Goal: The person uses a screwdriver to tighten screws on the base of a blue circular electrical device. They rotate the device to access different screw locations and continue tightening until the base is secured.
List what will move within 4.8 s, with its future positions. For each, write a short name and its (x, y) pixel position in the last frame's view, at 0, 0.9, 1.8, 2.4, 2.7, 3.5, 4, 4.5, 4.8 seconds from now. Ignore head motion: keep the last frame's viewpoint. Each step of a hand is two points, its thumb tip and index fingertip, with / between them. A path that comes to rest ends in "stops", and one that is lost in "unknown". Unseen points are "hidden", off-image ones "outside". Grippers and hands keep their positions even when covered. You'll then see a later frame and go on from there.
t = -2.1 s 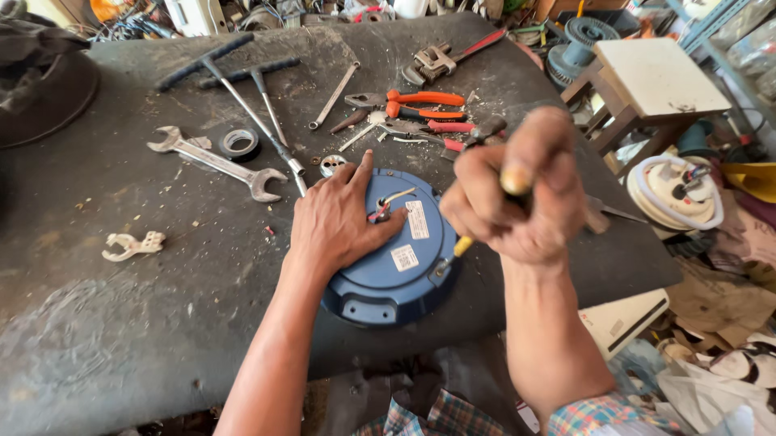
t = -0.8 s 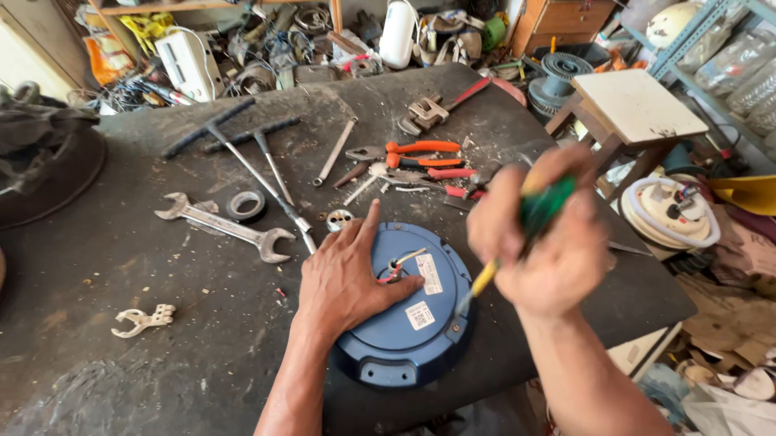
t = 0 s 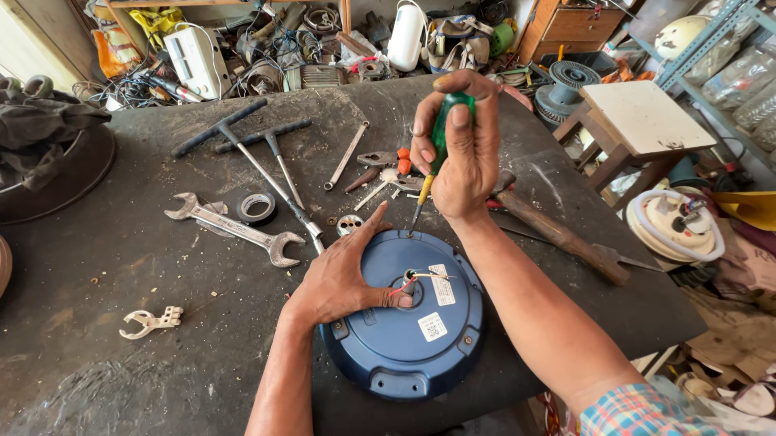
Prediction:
blue round fan motor housing: (404, 312) (404, 313) (401, 311) (422, 367) (424, 397) (419, 393) (417, 398) stops
long green-handled screwdriver: (436, 157) (415, 168) (371, 125) hidden hidden hidden hidden hidden hidden
left hand: (412, 311)/(379, 200) (412, 311)/(379, 202) (408, 309)/(367, 197) (433, 360)/(339, 262) (452, 375)/(413, 265) (427, 353)/(412, 308) (423, 362)/(399, 311) (425, 355)/(404, 301) (425, 352)/(416, 301)
right hand: (466, 112)/(442, 97) (447, 95)/(430, 136) (444, 94)/(413, 110) outside/(676, 169) outside/(727, 404) outside outside outside outside

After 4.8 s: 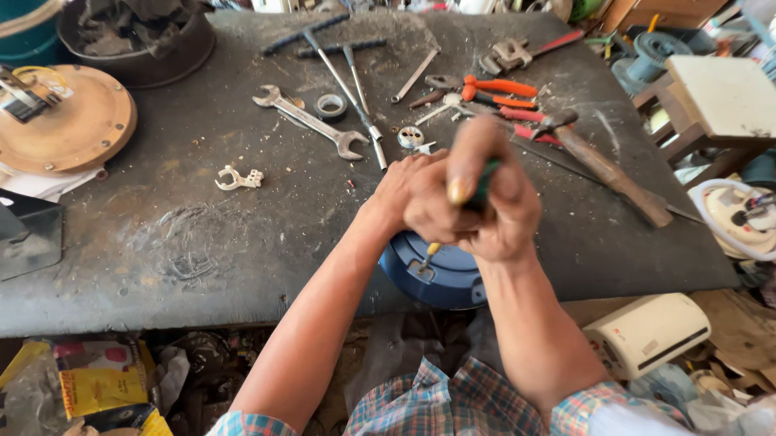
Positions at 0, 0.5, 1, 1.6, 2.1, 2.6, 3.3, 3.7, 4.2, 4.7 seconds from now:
blue round fan motor housing: (444, 249) (434, 250) (458, 234) (462, 230) (468, 239) (474, 249) (500, 300) (629, 392) (654, 385) (645, 374)
long green-handled screwdriver: (461, 212) (449, 158) (672, 266) (633, 234) outside stops
left hand: (462, 215)/(461, 175) (464, 190)/(482, 130) (495, 212)/(480, 157) (485, 210)/(464, 187) (464, 237)/(434, 190) (459, 243)/(429, 192) (492, 374)/(415, 270) (456, 332)/(439, 251) (552, 354)/(601, 353) (577, 311)/(639, 334)
right hand: (517, 172)/(467, 184) (482, 170)/(454, 167) (728, 213)/(743, 182) (586, 213)/(598, 204) (517, 213)/(523, 173) (484, 205)/(466, 138) (531, 200)/(478, 216) (769, 267)/(649, 285) outside outside

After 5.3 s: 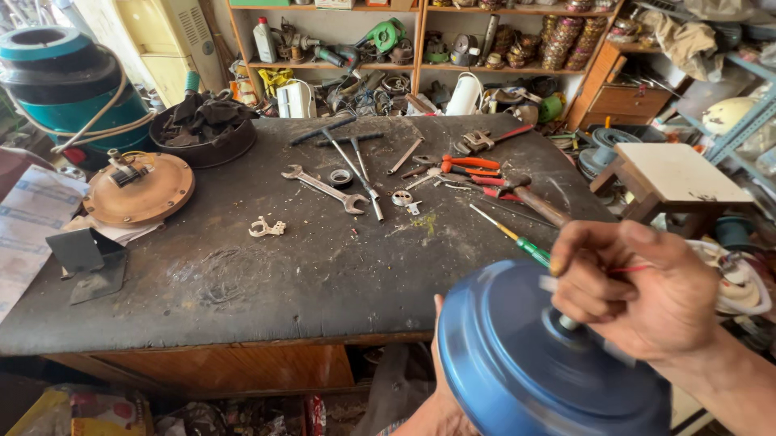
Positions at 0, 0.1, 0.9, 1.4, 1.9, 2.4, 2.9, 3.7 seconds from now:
blue round fan motor housing: (548, 357) (544, 355) (461, 281) (426, 253) (427, 254) (436, 252) (436, 257) (432, 258)
long green-handled screwdriver: (517, 237) (517, 237) (517, 237) (517, 237) (517, 237) (517, 237) (517, 237) (526, 217)
left hand: (440, 303)/(486, 318) (434, 302)/(486, 311) (406, 269)/(436, 261) (354, 259)/(346, 248) (343, 255)/(348, 240) (421, 241)/(402, 203) (436, 220)/(433, 212) (442, 218)/(437, 214)
right hand: (633, 227)/(560, 268) (622, 231)/(554, 269) (497, 175)/(466, 201) (425, 172)/(403, 193) (434, 217)/(433, 211) (433, 204)/(430, 192) (508, 213)/(510, 197) (537, 252)/(541, 234)

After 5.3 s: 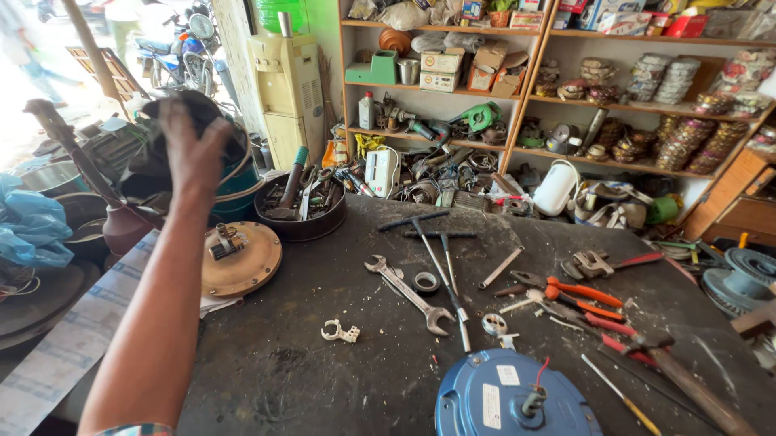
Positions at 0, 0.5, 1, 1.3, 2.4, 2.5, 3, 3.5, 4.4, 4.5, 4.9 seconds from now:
blue round fan motor housing: (515, 400) (515, 400) (515, 400) (515, 400) outside outside outside outside stops
dark crumpled cloth: (158, 148) (221, 207) stops
small pale green tester screwdriver: hidden hidden hidden (356, 151) outside outside outside outside outside outside outside
left hand: (233, 113)/(179, 75) (335, 190)/(346, 178) (331, 182)/(340, 179) (361, 158)/(364, 130) (553, 419)/(536, 354) (556, 415)/(550, 357) (550, 410)/(559, 363) (555, 414)/(559, 365) (554, 413)/(558, 367) (557, 413)/(561, 366) (555, 420)/(563, 356)

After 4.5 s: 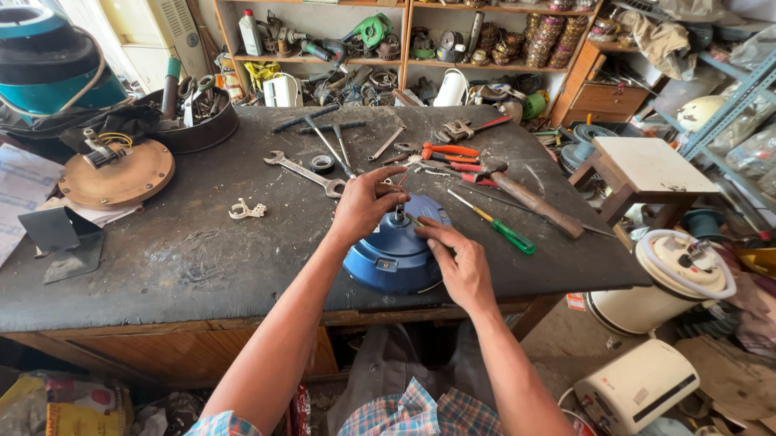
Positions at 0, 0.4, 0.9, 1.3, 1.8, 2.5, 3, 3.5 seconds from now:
small pale green tester screwdriver: (432, 236) (438, 225) (432, 214) (429, 204) (430, 204) (414, 213) (413, 226) (416, 228)
left hand: (404, 195)/(406, 167) (403, 199)/(405, 157) (406, 202)/(406, 162) (406, 201)/(402, 157) (405, 202)/(403, 161) (392, 225)/(379, 173) (387, 233)/(368, 184) (403, 224)/(374, 171)
right hand: (430, 240)/(418, 226) (434, 230)/(420, 221) (432, 220)/(422, 211) (441, 213)/(422, 201) (434, 212)/(421, 201) (417, 221)/(413, 211) (425, 237)/(407, 221) (429, 239)/(411, 223)

